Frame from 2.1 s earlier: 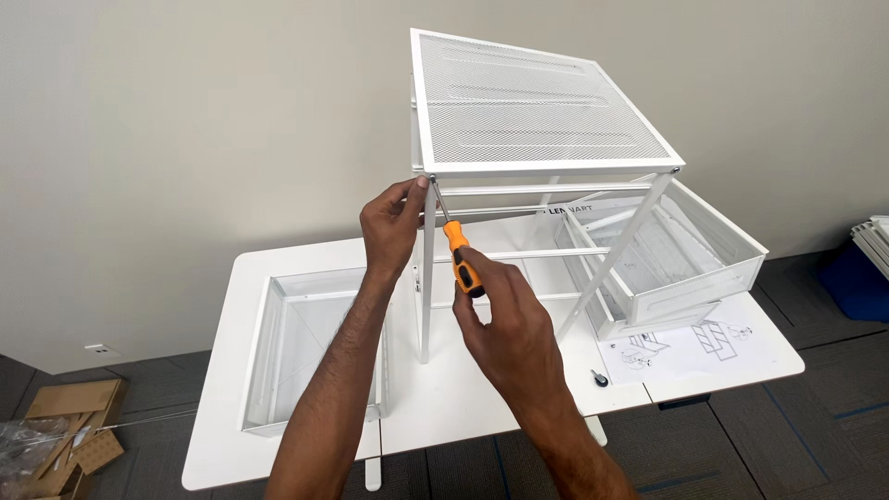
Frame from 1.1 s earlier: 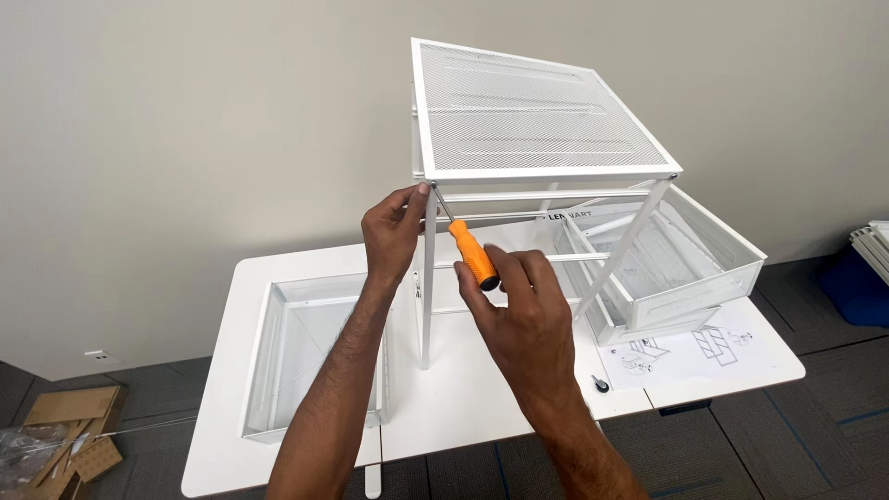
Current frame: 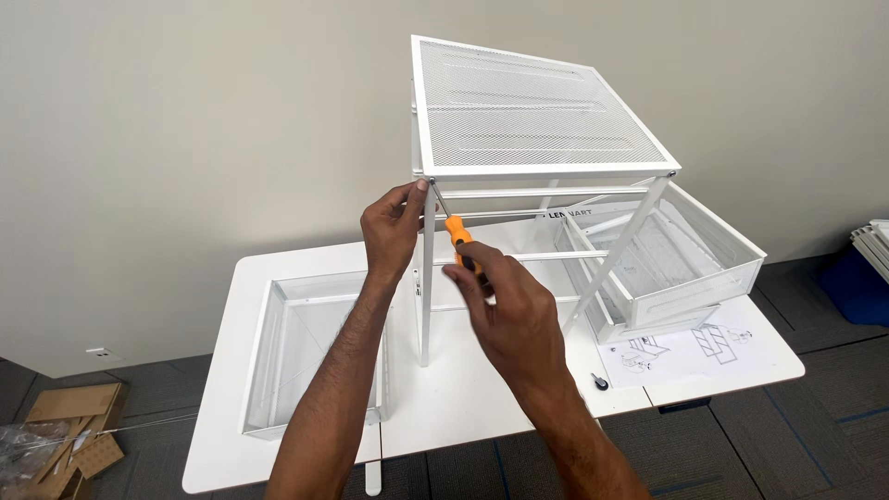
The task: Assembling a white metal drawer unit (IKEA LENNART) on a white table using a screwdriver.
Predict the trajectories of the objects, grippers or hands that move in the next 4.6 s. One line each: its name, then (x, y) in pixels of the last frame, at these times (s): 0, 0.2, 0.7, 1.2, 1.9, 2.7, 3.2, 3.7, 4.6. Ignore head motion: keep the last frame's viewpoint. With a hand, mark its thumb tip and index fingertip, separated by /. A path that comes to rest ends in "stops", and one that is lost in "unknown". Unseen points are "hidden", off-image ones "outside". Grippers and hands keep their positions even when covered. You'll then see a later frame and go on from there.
right hand: (447, 270)/(457, 248) (458, 274)/(469, 242) (446, 268)/(458, 254) (459, 258)/(480, 221) (458, 259)/(479, 229) (458, 263)/(466, 236) (443, 274)/(452, 242) (447, 260)/(469, 236) (456, 266)/(473, 236)

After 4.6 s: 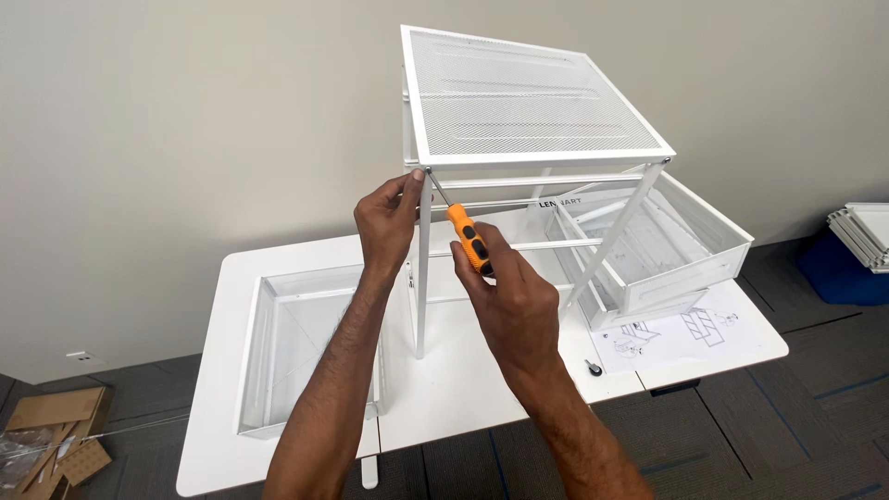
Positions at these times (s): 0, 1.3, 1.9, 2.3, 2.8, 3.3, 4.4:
orange-handled screwdriver: (463, 225) (427, 232) (455, 235) (556, 326) (639, 361) (624, 343) (633, 341)
small metal screw: (428, 171) (433, 168) (436, 174) (423, 172) hidden hidden (404, 183)
left hand: (421, 174)/(423, 174) (419, 174)/(424, 173) (419, 176)/(424, 173) (379, 240)/(363, 222) (610, 360)/(593, 340) (593, 338)/(573, 338) (417, 228)/(429, 214)
right hand: (456, 256)/(474, 225) (433, 246)/(445, 226) (473, 238)/(466, 243) (571, 332)/(546, 340) (646, 386)/(645, 368) (640, 359)/(632, 345) (604, 252)/(613, 241)

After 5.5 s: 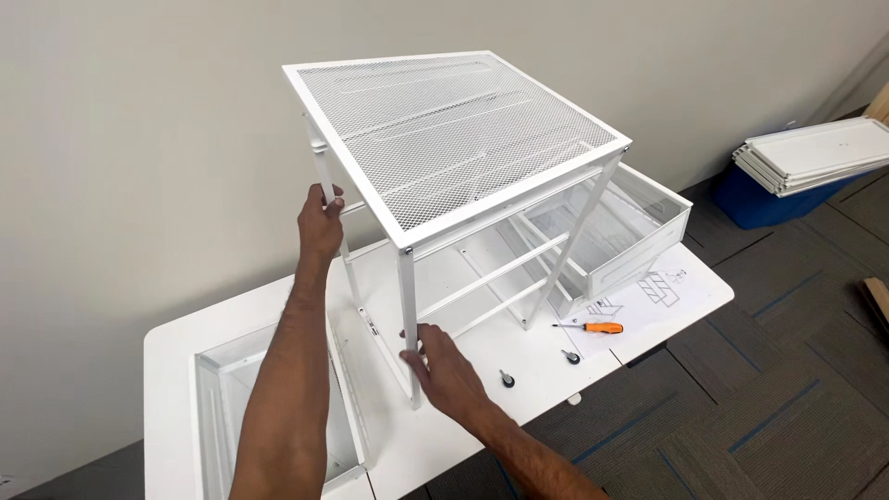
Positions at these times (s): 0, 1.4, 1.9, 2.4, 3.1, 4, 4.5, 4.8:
white metal frame with mesh top: (447, 215) (460, 204) (468, 202) (466, 202) (443, 208) (438, 205) (453, 215) (444, 220)
left hand: (335, 200)/(339, 195) (386, 281)/(373, 272) (433, 288)/(415, 282) (410, 288)/(414, 280) (327, 196)/(318, 188) (343, 274)/(331, 271) (388, 308)/(368, 307) (393, 328)/(359, 320)
right hand: (407, 350)/(405, 340) (557, 273)/(548, 263) (563, 250)/(555, 235) (494, 295)/(499, 262) (441, 339)/(450, 340) (544, 263)/(542, 257) (561, 259)/(560, 247) (635, 249)/(615, 246)

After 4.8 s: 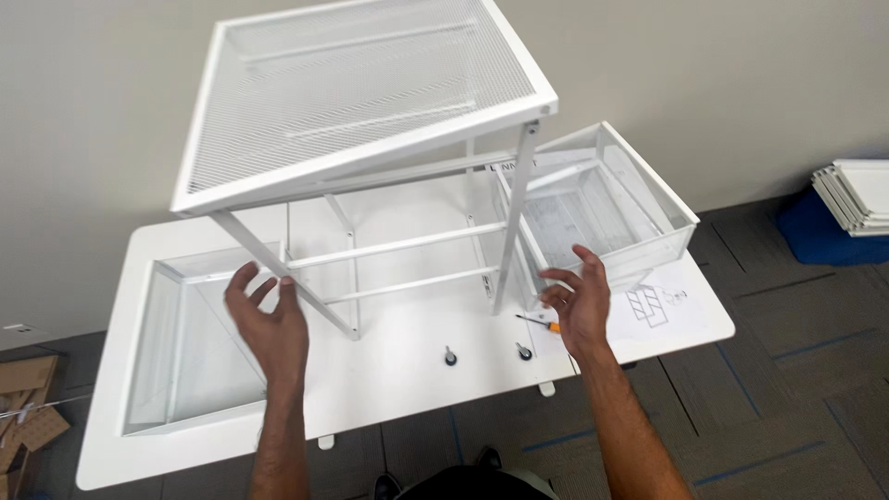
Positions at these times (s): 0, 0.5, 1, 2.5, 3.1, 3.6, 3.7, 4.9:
orange-handled screwdriver: (550, 325) (554, 326) (566, 336) (528, 338) (508, 343) (559, 335) (573, 330) (587, 229)
white metal frame with mesh top: (382, 178) (382, 178) (382, 178) (382, 178) (382, 178) (370, 175) (368, 173) (363, 169)
small metal screw: hidden hidden hidden (492, 306) (492, 286) (533, 269) (546, 263) (540, 142)
left hand: (286, 283)/(249, 266) (462, 352)/(461, 347) (533, 323)/(532, 318) (488, 300)/(495, 300) (439, 275)/(448, 265) (474, 119)/(509, 125) (470, 111)/(511, 128) (468, 137)/(520, 145)
right hand: (593, 259)/(577, 249) (572, 339)/(572, 328) (575, 341)/(573, 330) (536, 342)/(527, 331) (505, 365)/(504, 340) (559, 359)/(563, 336) (574, 351)/(578, 329) (587, 246)/(606, 223)

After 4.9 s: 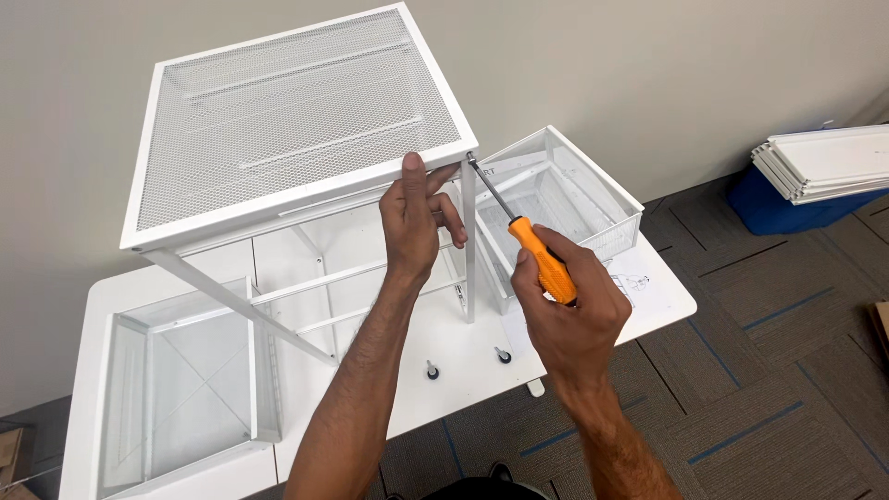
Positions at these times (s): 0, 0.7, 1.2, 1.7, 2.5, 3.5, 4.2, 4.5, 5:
left hand: (406, 160)/(460, 161) (418, 163)/(461, 163) (416, 162)/(453, 171) (419, 162)/(447, 184) (414, 164)/(438, 177) (417, 161)/(445, 195) (415, 164)/(437, 177) stops
right hand: (527, 249)/(541, 225) (510, 249)/(543, 236) (527, 268)/(555, 240) (530, 289)/(543, 236) (534, 266)/(562, 252) (530, 262)/(553, 238) (528, 261)/(569, 210) (518, 280)/(535, 251) (529, 260)/(560, 219)

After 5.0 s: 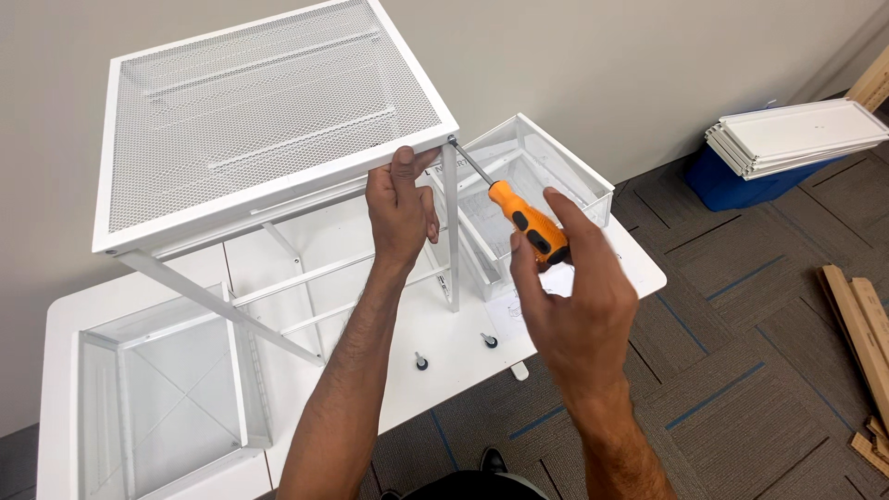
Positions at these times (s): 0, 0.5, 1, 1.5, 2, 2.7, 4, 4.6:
left hand: (398, 150)/(418, 162) (398, 152)/(418, 161) (401, 148)/(426, 184) (399, 149)/(419, 160) stops
right hand: (520, 233)/(548, 190) (523, 244)/(538, 204) (524, 235)/(557, 193) (513, 252)/(541, 216) (523, 244)/(520, 233) (525, 236)/(537, 194) (522, 241)/(548, 221) (520, 260)/(535, 217)

